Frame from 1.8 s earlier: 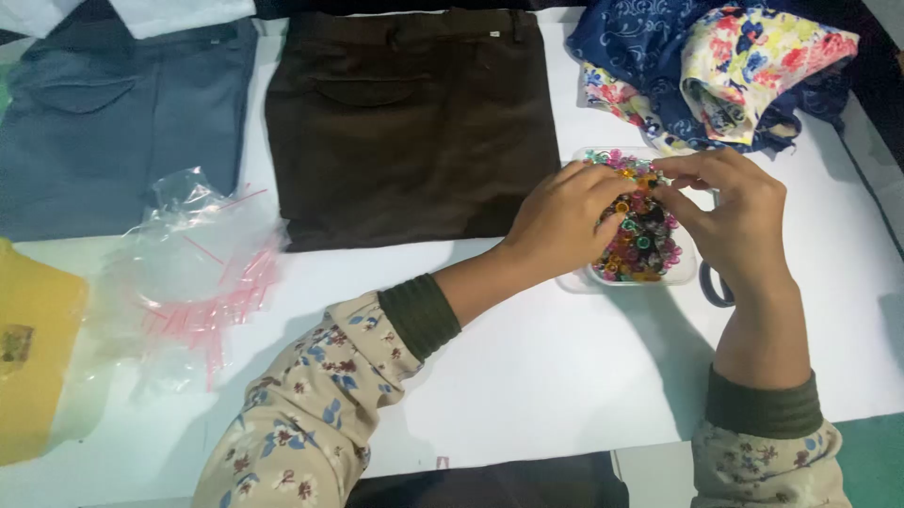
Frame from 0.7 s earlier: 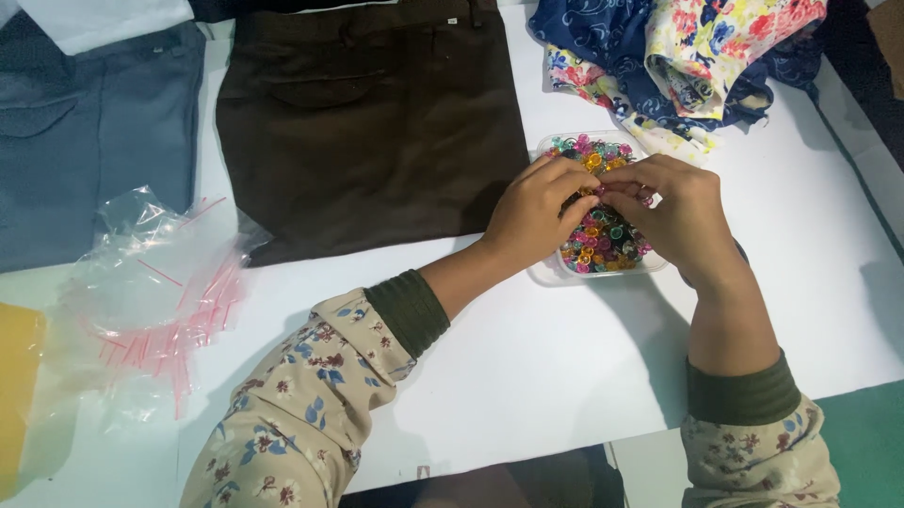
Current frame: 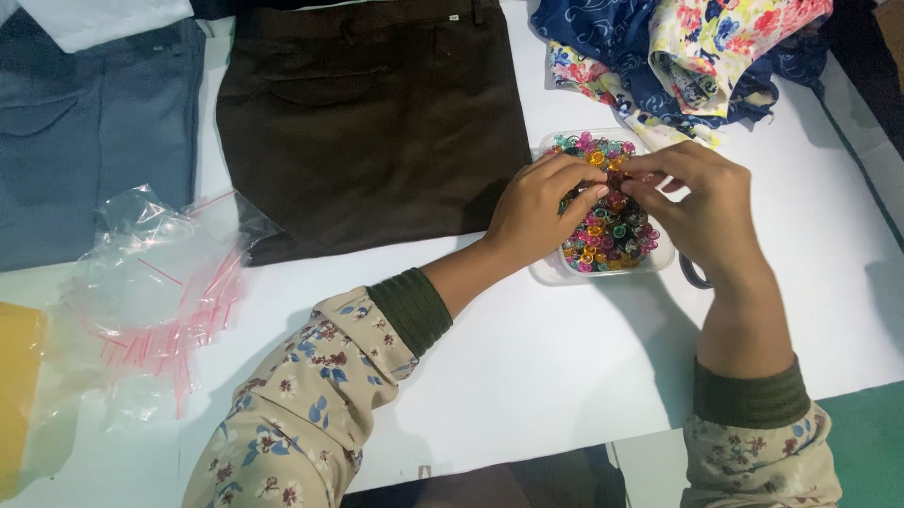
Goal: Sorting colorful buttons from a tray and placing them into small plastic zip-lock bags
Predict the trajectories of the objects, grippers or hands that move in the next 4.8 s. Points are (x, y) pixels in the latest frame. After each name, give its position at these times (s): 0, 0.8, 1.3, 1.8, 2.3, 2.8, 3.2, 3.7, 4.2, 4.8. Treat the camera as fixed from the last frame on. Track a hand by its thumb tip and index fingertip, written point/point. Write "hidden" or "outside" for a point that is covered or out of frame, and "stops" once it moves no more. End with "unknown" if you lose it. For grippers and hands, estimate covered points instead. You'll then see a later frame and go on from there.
pink button: hidden (600, 185) (433, 257) (394, 271) stops
pink button: hidden (615, 179) (459, 279) (410, 268) stops
left hand: (603, 187)/(601, 177) (603, 188)/(605, 176) (430, 262)/(434, 252) (394, 277)/(396, 253) (393, 280)/(395, 246) (404, 272)/(408, 248) (520, 272)/(533, 260) (577, 214)/(588, 202) (588, 222)/(589, 207) (589, 225)/(582, 214)
right hand: (624, 187)/(624, 166) (615, 176)/(628, 170) (460, 281)/(459, 278) (418, 273)/(412, 265) (414, 273)/(410, 263) (429, 273)/(423, 262) (557, 198)/(556, 186) (597, 232)/(600, 210) (609, 227)/(602, 211) (610, 207)/(608, 198)

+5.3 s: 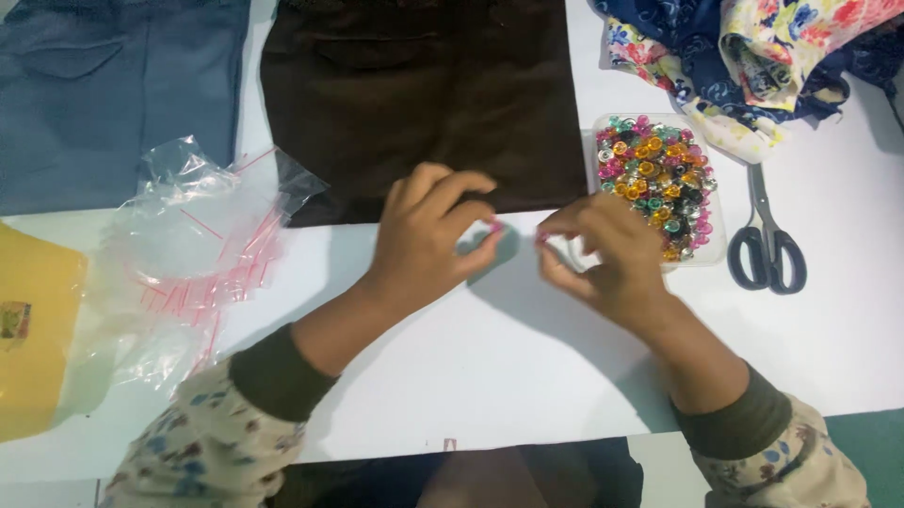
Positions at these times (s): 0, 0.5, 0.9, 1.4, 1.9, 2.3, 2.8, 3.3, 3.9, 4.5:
pink button: (496, 227) (421, 254) (433, 251) stops
pink button: (541, 238) (453, 252) stops
pink button: hidden hidden hidden hidden hidden hidden hidden hidden (455, 245) (432, 266)
pink button: hidden hidden hidden hidden hidden hidden hidden hidden (491, 239) (451, 268)
left hand: (492, 231)/(484, 222) (418, 258)/(410, 254) (425, 259)/(422, 252) (445, 270)/(447, 257) (545, 226)/(556, 204) (598, 186)/(603, 160) (602, 194)/(603, 177) (608, 170)/(609, 160) (456, 254)/(459, 240) (428, 274)/(431, 259)
right hand: (538, 244)/(541, 234) (450, 256)/(450, 247) (446, 259)/(445, 248) (459, 259)/(452, 246) (593, 171)/(583, 165) (628, 174)/(623, 156) (628, 180)/(620, 155) (630, 155)/(624, 145) (488, 239)/(480, 229) (449, 273)/(439, 258)

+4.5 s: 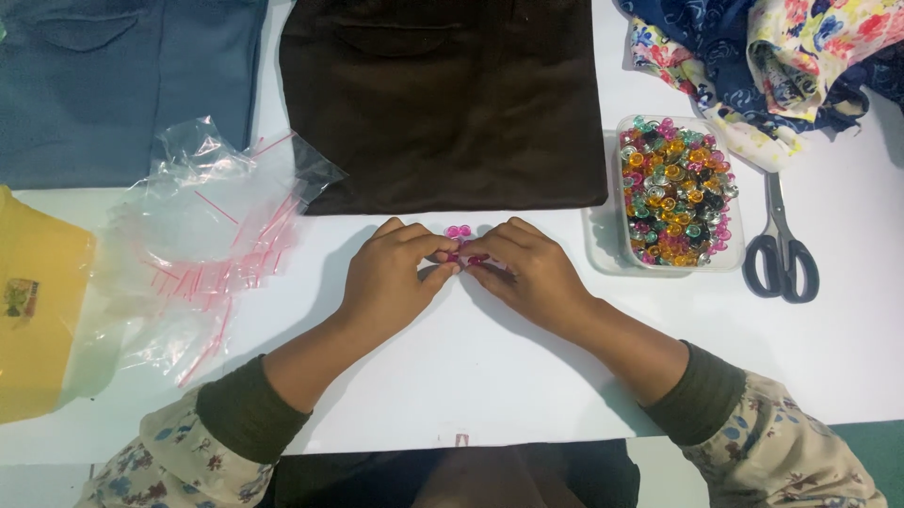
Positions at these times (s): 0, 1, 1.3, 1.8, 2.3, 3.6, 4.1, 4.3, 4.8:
left hand: (447, 265)/(451, 250) (582, 275)/(590, 267) (655, 247)/(662, 229) (659, 241)/(656, 228) (669, 233)/(661, 230) (445, 283)/(445, 273) (445, 281)/(447, 265) (444, 282)/(444, 267) (239, 187)/(230, 174)
right hand: (470, 265)/(461, 249) (647, 209)/(647, 196) (691, 249)/(690, 234) (692, 253)/(685, 232) (693, 246)/(693, 226) (482, 285)/(489, 280) (482, 275)/(484, 277) (467, 281)/(483, 283) (339, 259)/(332, 248)

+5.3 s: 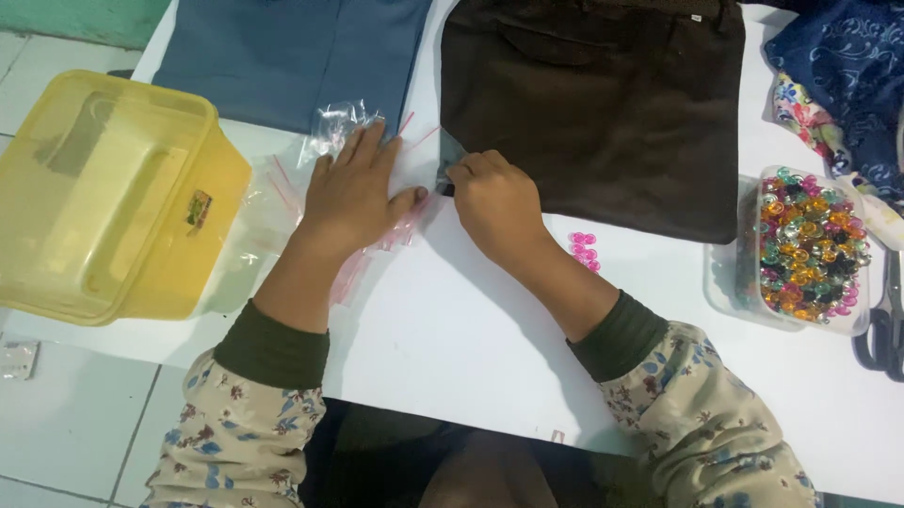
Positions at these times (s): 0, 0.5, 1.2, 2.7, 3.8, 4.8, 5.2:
small clear zip-lock bag: (435, 158) (427, 160) (521, 196) (552, 233) (541, 225) (539, 237) (544, 243)
pink button: hidden hidden hidden (595, 269) (595, 269) (588, 267) (581, 240)
left hand: (411, 193)/(398, 145) (439, 181)/(426, 102) (519, 179)/(515, 175) (573, 253)/(578, 199) (559, 252)/(556, 222) (548, 258)/(546, 226) (555, 266)/(556, 236)
right hand: (467, 181)/(462, 180) (471, 168)/(456, 159) (549, 231)/(549, 221) (574, 239)/(571, 240) (611, 240)/(607, 228) (577, 279)/(581, 263) (573, 251)/(579, 232)

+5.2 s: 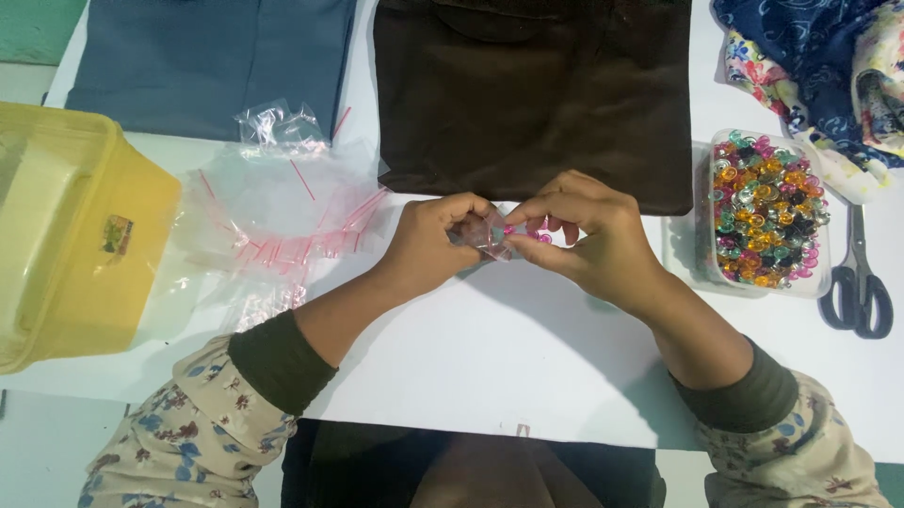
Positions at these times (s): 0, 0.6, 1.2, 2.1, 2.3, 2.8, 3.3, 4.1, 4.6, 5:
pink button: (532, 223) (532, 223) (532, 223) (532, 223) (532, 223) (531, 222) (530, 222) (516, 210) hidden hidden
pink button: (543, 225) (543, 225) (543, 225) (546, 219) (534, 202) (501, 226) hidden hidden hidden hidden
left hand: (500, 256)/(497, 225) (515, 282)/(513, 205) (512, 262)/(507, 215) (512, 262)/(505, 201) (514, 260)/(506, 201) (519, 264)/(511, 210) (517, 260)/(509, 204) (514, 252)/(506, 203) (514, 247)/(508, 196) (509, 239)/(507, 196)
right hand: (508, 240)/(511, 220) (501, 253)/(502, 241) (536, 204)/(535, 198) (544, 228)/(549, 210) (536, 213)/(537, 192) (513, 237)/(514, 213) (532, 228)/(530, 210) (518, 216)/(514, 198) (527, 204)/(527, 186) (537, 252)/(528, 237)

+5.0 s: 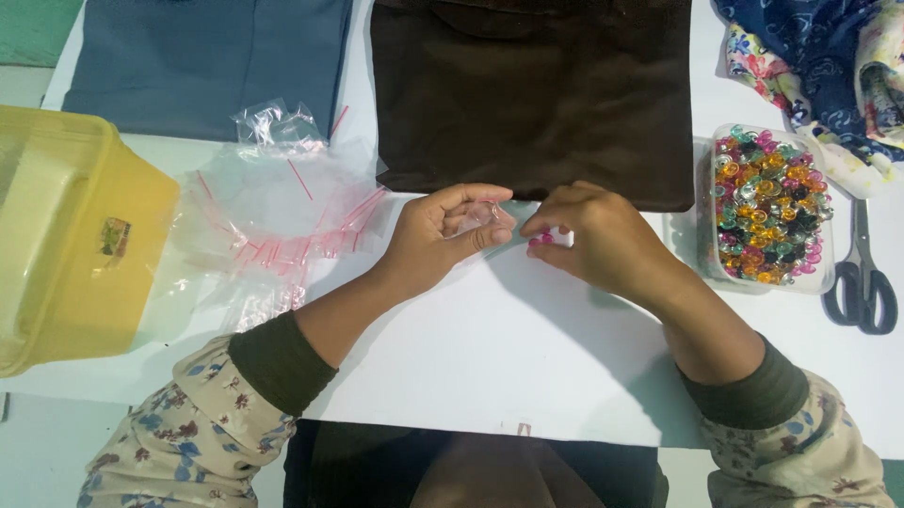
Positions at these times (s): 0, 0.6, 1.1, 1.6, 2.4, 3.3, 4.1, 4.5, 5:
pink button: (536, 232) (536, 232) (536, 232) (536, 232) (542, 224) (511, 230) hidden hidden hidden
pink button: (547, 238) (547, 238) (547, 238) (547, 238) hidden hidden (550, 240) (550, 237) (526, 213)
pink button: (534, 243) (536, 243) (522, 207) hidden hidden hidden hidden hidden hidden
left hand: (509, 238)/(506, 194) (511, 239)/(508, 192) (515, 243)/(510, 197) (512, 246)/(509, 198) (510, 235)/(511, 195) (526, 255)/(525, 210) stops
right hand: (537, 250)/(528, 235) (535, 251)/(530, 242) (522, 213)/(519, 200) (534, 197)/(533, 187) (545, 228)/(549, 216) (518, 232)/(508, 225) (558, 245)/(554, 231) (557, 250)/(560, 232) (527, 229)/(529, 201)

